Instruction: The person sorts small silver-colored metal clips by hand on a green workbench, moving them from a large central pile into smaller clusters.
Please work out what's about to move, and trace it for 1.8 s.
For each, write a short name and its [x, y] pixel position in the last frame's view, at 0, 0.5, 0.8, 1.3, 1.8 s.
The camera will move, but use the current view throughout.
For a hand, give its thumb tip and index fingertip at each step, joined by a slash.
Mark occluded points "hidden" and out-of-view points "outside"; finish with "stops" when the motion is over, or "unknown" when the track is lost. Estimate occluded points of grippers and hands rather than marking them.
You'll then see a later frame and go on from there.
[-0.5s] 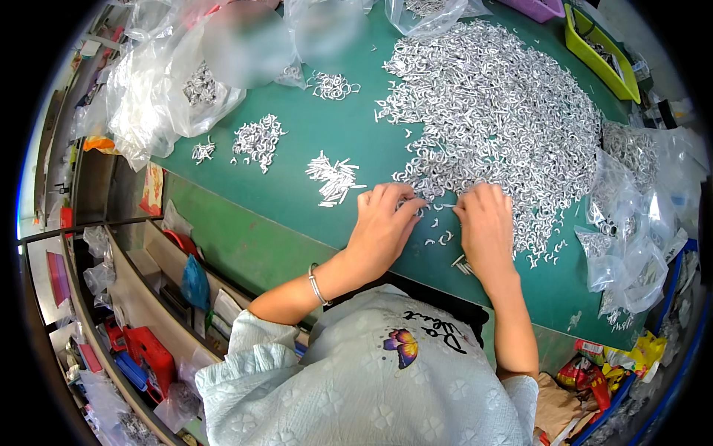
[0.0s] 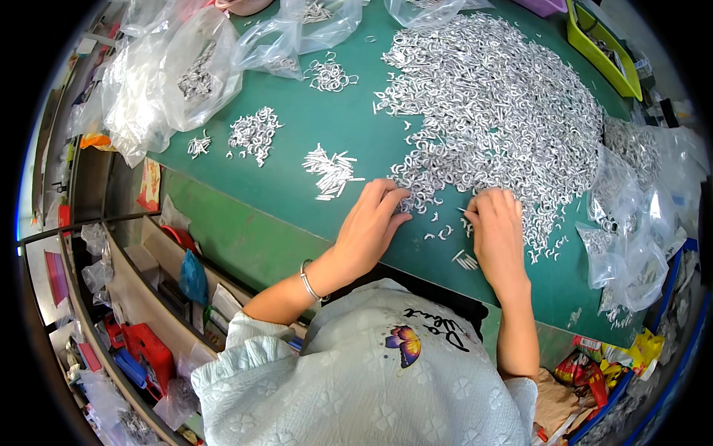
small straight silver pin: [462, 211] [473, 253] hidden hidden hidden
bunch of curved silver clips: [416, 187] [422, 183] [453, 186] [462, 189] [517, 206]
left hand: [406, 218]/[409, 192] [405, 210]/[413, 179] [416, 215]/[449, 179] [402, 196]/[415, 169] [427, 176]/[436, 159]
right hand: [467, 215]/[472, 212] [488, 253]/[489, 245] [471, 230]/[470, 213] [445, 212]/[438, 197] [509, 204]/[512, 194]

